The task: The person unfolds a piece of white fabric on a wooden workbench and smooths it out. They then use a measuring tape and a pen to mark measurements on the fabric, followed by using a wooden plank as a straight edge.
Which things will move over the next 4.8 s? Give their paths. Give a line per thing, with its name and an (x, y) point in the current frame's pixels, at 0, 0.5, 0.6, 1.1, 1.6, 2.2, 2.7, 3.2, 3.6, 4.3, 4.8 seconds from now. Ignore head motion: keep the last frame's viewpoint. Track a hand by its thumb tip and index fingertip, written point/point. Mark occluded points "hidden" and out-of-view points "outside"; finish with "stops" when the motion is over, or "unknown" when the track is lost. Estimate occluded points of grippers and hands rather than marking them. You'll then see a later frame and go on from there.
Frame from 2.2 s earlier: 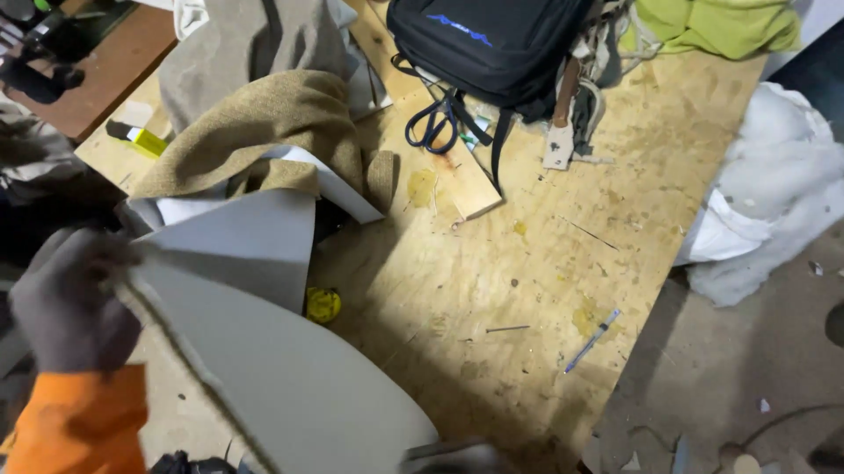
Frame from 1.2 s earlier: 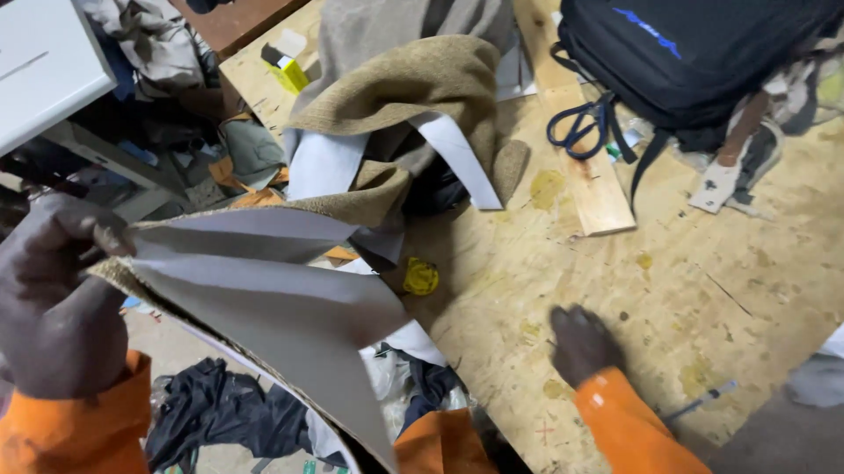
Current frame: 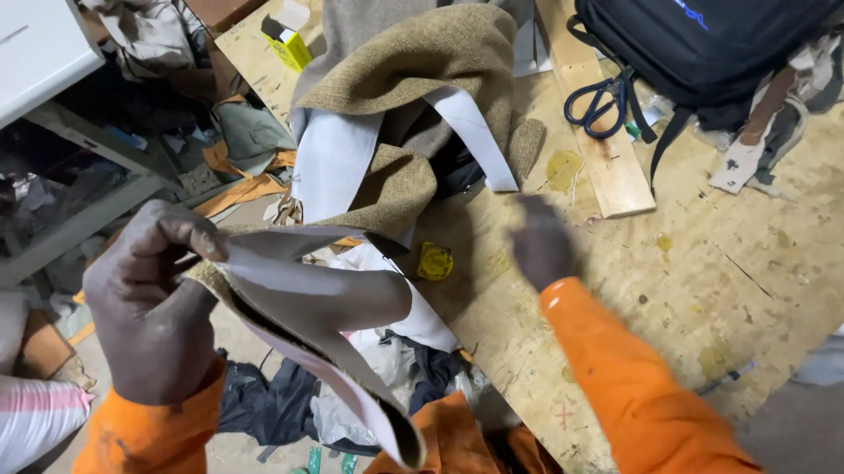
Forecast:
brown woven fabric with white backing: (336, 250) (411, 215) (425, 215) (481, 280) (451, 273) (448, 292) (439, 285) (541, 309) (544, 287) (550, 273) (576, 264)
yellow tape measure: (435, 261) (542, 221) (579, 201) (630, 211) (630, 211) (630, 211) (630, 211) (630, 211) hidden hidden hidden
thin metal nail: (560, 235) (565, 175) (565, 175) (565, 175) (565, 175) (565, 175) (565, 175) hidden hidden hidden hidden
left hand: (222, 268)/(220, 258) (360, 262)/(369, 266) (391, 257)/(401, 262) (471, 237)/(492, 225) (407, 292)/(436, 279) (384, 256)/(408, 243) (333, 298)/(328, 300) (545, 182)/(561, 169) (572, 174)/(580, 174) (577, 155)/(581, 141) (720, 333)/(733, 284)
right hand: (508, 233)/(508, 208) (536, 244)/(528, 206) (557, 241)/(563, 201) (568, 375)/(583, 342) (567, 369)/(568, 348) (628, 445)/(622, 439) (514, 293)/(524, 240) (824, 331)/outside (766, 287)/(782, 286) (753, 365)/(751, 351) (719, 313)/(771, 296)

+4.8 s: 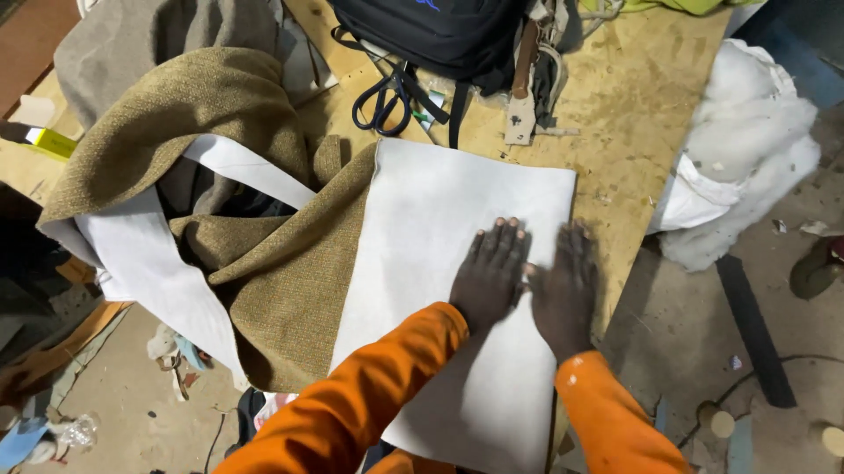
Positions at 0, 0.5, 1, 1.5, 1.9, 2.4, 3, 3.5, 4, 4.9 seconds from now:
brown woven fabric with white backing: (389, 263) (385, 256) (383, 258) (358, 269) (354, 279) (368, 304) (363, 296) (361, 301) (353, 301) (368, 249)
left hand: (530, 281)/(524, 232) (524, 274)/(507, 225) (521, 273)/(504, 225) (439, 339)/(433, 288) (416, 390)/(403, 331) (425, 428)/(409, 372) (364, 429)/(363, 431) (335, 435)/(320, 442) (373, 448)/(363, 466) (384, 135)/(387, 142)
right hand: (525, 262)/(560, 230) (527, 231)/(574, 196) (517, 213)/(553, 179) (457, 373)/(497, 336) (457, 423)/(503, 388) (476, 471)/(517, 422) outside/(564, 452) (536, 462)/(555, 438) (441, 348)/(480, 303) (409, 315)/(438, 280)

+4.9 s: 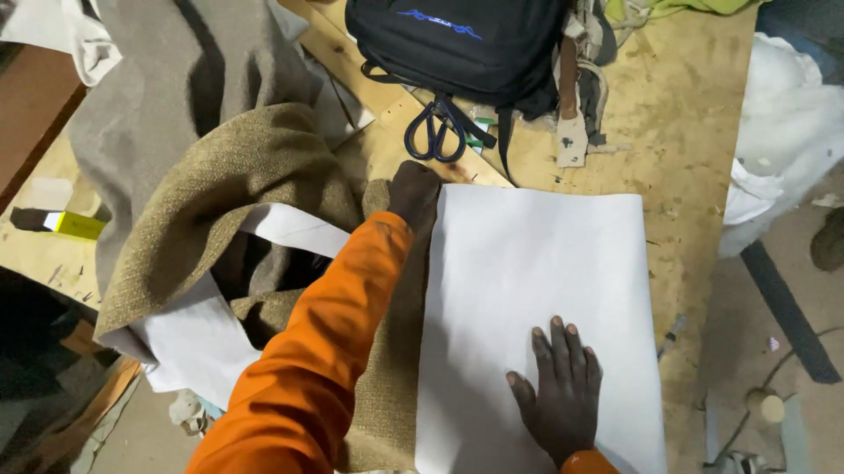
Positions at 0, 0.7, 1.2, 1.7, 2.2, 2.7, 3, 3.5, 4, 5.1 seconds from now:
brown woven fabric with white backing: (448, 303) (445, 303) (441, 303) (442, 306) (446, 355) (441, 349) (446, 325) (434, 326) (444, 314) (446, 354)
yellow tape measure: hidden hidden hidden hidden (458, 242) (462, 235) (397, 145) (376, 118) stops
left hand: (442, 177)/(445, 183) (463, 207)/(439, 200) (413, 190)/(409, 191) (416, 189)/(418, 188) (496, 296)/(494, 283) (454, 255)/(471, 223) (405, 182)/(416, 137) (509, 373)/(520, 349) (408, 222)/(404, 198) (510, 305)/(488, 250)

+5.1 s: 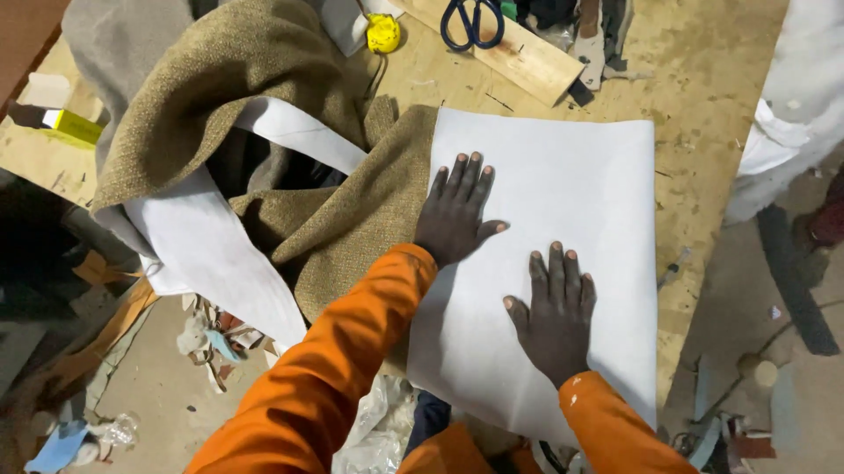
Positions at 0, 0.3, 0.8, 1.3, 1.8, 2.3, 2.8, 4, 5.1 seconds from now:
brown woven fabric with white backing: (442, 270) (444, 271) (452, 264) (444, 265) (449, 268) (452, 250) (448, 244) (444, 217) (470, 230)
left hand: (510, 227)/(492, 167) (508, 229)/(491, 171) (510, 229)/(495, 172) (508, 225)/(494, 172) (511, 219)/(497, 165) (498, 199)/(484, 139) (445, 117)/(436, 110) (449, 99)/(443, 92) (598, 294)/(583, 232)
right hand: (505, 297)/(538, 255) (513, 337)/(552, 294) (583, 346)/(636, 307) (563, 247)/(616, 210) (576, 221)/(626, 197) (581, 227)/(629, 193) (563, 188)/(593, 143) (629, 123)/(645, 115) (605, 300)/(639, 254)

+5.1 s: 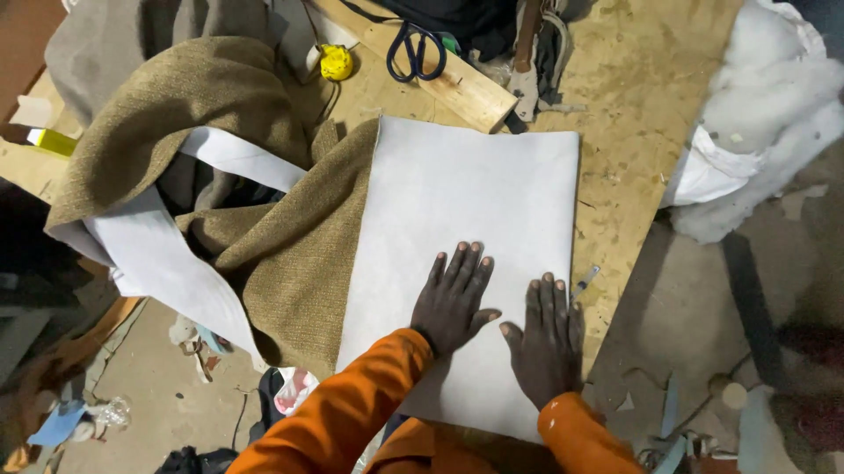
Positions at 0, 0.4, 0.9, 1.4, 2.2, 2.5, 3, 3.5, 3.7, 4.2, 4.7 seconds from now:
brown woven fabric with white backing: (389, 250) (375, 257) (375, 254) (372, 263) (367, 259) (364, 262) (362, 261) (362, 263) (370, 258) (384, 257) (381, 255)
blue ballpoint pen: (585, 280) (585, 280) (566, 297) (541, 316) (513, 370) (513, 370) (517, 363) (609, 331) (589, 325) (590, 317) (587, 316)
left hand: (501, 314)/(488, 257) (497, 320)/(484, 263) (414, 336)/(386, 289) (393, 350)/(364, 301) (348, 397)/(342, 385) (340, 392)/(332, 378) (335, 398)/(329, 391) (340, 409)/(335, 446) (337, 354)/(334, 354) (380, 234)/(352, 188) (351, 183)/(340, 157)
right hand: (501, 321)/(531, 280) (547, 311)/(568, 281) (588, 307)/(590, 293) (539, 311)/(544, 275) (499, 339)/(485, 332) (498, 343)/(482, 334) (507, 343)/(484, 326) (580, 331)/(582, 321) (560, 327)/(578, 327) (561, 331)/(575, 333) (560, 330)/(572, 339)

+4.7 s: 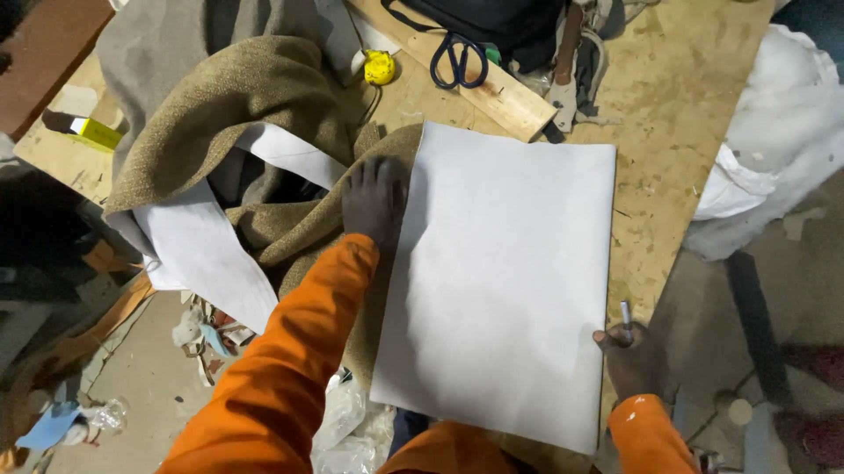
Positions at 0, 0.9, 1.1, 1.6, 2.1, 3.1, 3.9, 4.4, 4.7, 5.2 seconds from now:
yellow tape measure: (378, 67) (378, 67) (378, 67) (378, 67) (378, 67) (412, 46) (438, 360) (453, 402) (464, 431) (417, 379)
blue ballpoint pen: (626, 320) (627, 319) (626, 321) (623, 316) (552, 274) (535, 243) (574, 357) (490, 413) (506, 428) (592, 419)
left hand: (397, 183)/(389, 158) (392, 164)/(383, 169) (344, 124)/(334, 116) (391, 141)/(381, 128) (390, 120)/(389, 81) (417, 59)/(416, 10) (450, 320)/(449, 297) (477, 468)/(472, 375) (472, 467)/(469, 412) (418, 394)/(425, 380)
right hand: (598, 334)/(610, 343) (600, 332)/(612, 339) (601, 332)/(609, 341) (598, 331)/(609, 336) (538, 282)/(548, 296) (510, 245)/(502, 272) (548, 339)/(530, 324) (452, 416)/(455, 404) (480, 434)/(478, 426) (576, 430)/(573, 418)

